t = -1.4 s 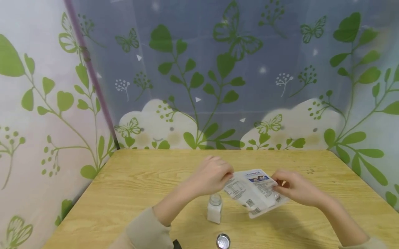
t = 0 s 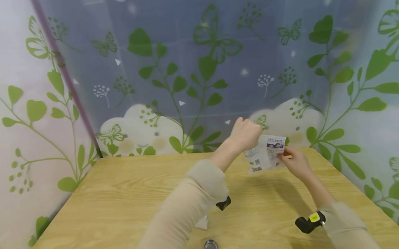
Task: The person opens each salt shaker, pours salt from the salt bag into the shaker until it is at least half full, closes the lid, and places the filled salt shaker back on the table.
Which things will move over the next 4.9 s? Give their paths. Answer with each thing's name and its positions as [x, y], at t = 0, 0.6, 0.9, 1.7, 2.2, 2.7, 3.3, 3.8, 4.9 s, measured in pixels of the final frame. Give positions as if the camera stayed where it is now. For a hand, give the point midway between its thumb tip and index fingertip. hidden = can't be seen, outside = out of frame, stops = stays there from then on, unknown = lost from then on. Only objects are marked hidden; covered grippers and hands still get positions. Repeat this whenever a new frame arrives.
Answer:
white plastic salt bag: [265, 154] [274, 155] [277, 158] [275, 158] [275, 152] stops
left hand: [250, 137] [264, 141] [266, 145] [260, 146] [253, 147] [238, 141] [224, 153] [216, 180] [198, 203]
right hand: [274, 151] [280, 151] [281, 155] [282, 157] [284, 157] [284, 156] [286, 165] [257, 178] [208, 246]

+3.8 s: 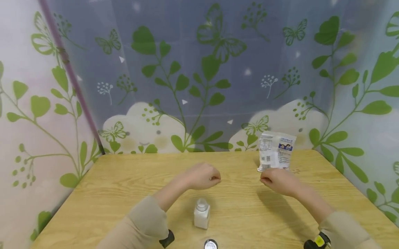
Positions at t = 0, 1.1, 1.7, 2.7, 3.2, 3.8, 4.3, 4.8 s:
round metal shaker lid: [211, 245] [211, 245] hidden [224, 209] [214, 202] [205, 200] [202, 202] [202, 202]
left hand: [217, 179] [199, 202] [204, 210] stops
right hand: [258, 179] [208, 245] [204, 248] [217, 205] [208, 199] [200, 198] [196, 201] [196, 203]

